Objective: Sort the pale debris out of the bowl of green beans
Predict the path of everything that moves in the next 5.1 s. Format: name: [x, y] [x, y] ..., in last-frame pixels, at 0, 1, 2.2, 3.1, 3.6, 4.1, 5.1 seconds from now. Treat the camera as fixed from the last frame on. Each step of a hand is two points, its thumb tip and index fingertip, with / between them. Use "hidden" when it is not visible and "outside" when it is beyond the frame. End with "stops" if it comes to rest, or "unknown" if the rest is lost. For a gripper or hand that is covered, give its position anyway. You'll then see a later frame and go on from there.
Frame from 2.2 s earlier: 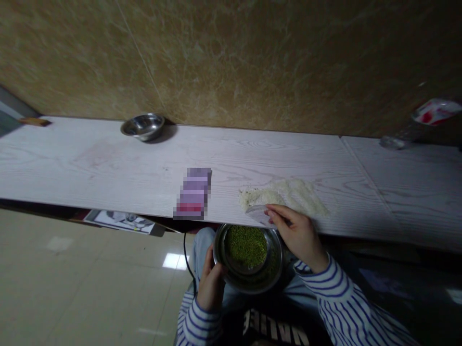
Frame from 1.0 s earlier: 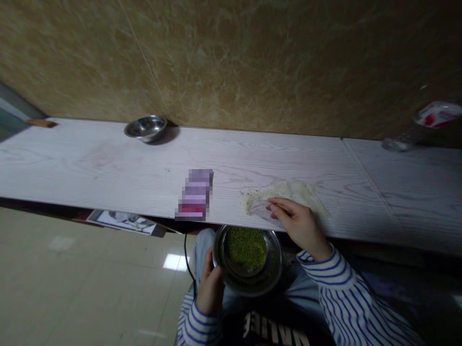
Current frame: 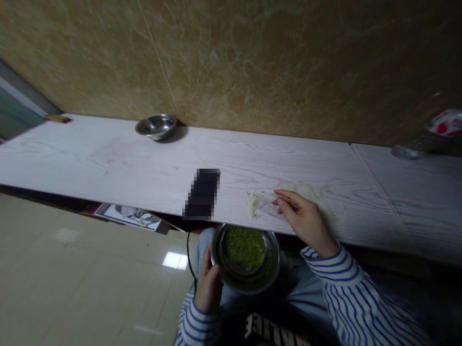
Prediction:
steel bowl of green beans: [245, 258] [218, 257] [247, 260] stops
clear plastic scraper: [268, 206] hidden [275, 221] [268, 219] [269, 218] [269, 219] [264, 221]
left hand: [222, 262]/[218, 240] [192, 267]/[189, 247] [221, 261]/[219, 243] [224, 258]/[220, 240] [222, 260]/[218, 239] stops
right hand: [278, 201]/[272, 192] [216, 201]/[207, 198] [288, 226]/[279, 214] [280, 224]/[273, 213] [282, 222]/[273, 211] [283, 222]/[274, 212] [277, 225]/[265, 216]

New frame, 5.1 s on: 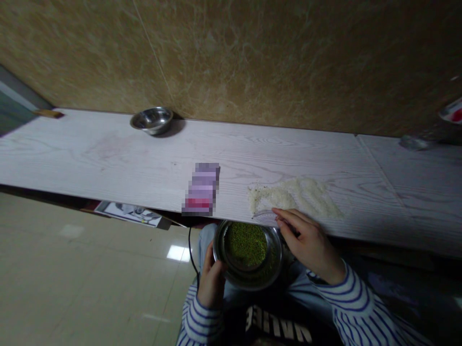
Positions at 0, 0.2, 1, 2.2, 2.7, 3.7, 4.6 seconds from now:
clear plastic scraper: [266, 217] [267, 217] [269, 216] [262, 215] [252, 218] [282, 196] [287, 197]
left hand: [225, 259]/[221, 236] [223, 258]/[220, 236] [225, 257]/[220, 236] [224, 259]/[219, 238] [216, 263]/[211, 240] [225, 253]/[223, 235] [224, 254]/[220, 236]
right hand: [280, 221]/[267, 212] [281, 221]/[268, 211] [281, 219]/[271, 210] [276, 218]/[264, 208] [267, 217]/[254, 209] [293, 201]/[284, 190] [299, 198]/[291, 189]

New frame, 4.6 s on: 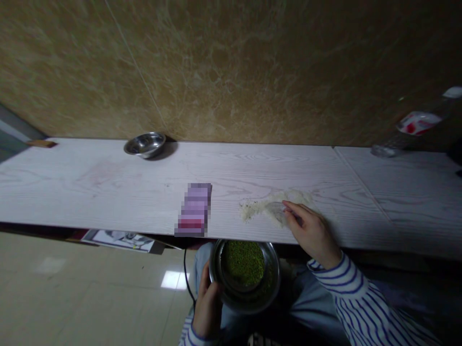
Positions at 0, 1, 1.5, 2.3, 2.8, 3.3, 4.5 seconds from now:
clear plastic scraper: [276, 210] [259, 202] [262, 209] [262, 221] [257, 225] [259, 225] [256, 217]
right hand: [287, 211]/[279, 202] [267, 200]/[259, 194] [272, 207]/[264, 200] [271, 218]/[262, 210] [267, 224]/[257, 216] [270, 226]/[260, 217] [265, 215]/[257, 207]

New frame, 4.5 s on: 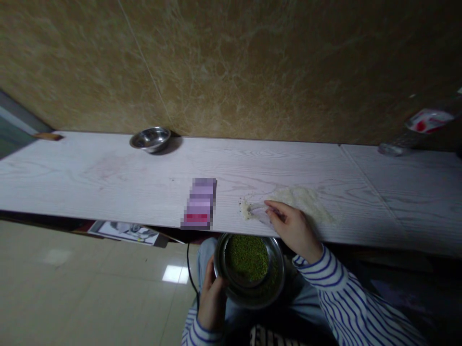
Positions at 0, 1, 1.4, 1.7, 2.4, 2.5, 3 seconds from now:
clear plastic scraper: [261, 212] [262, 218] [262, 218] [259, 221] [262, 220] [259, 220] [258, 222]
right hand: [269, 211]/[262, 203] [272, 218]/[263, 210] [272, 217]/[264, 209] [270, 219]/[261, 211] [272, 219]/[264, 211] [270, 219]/[262, 211] [270, 220]/[260, 213]

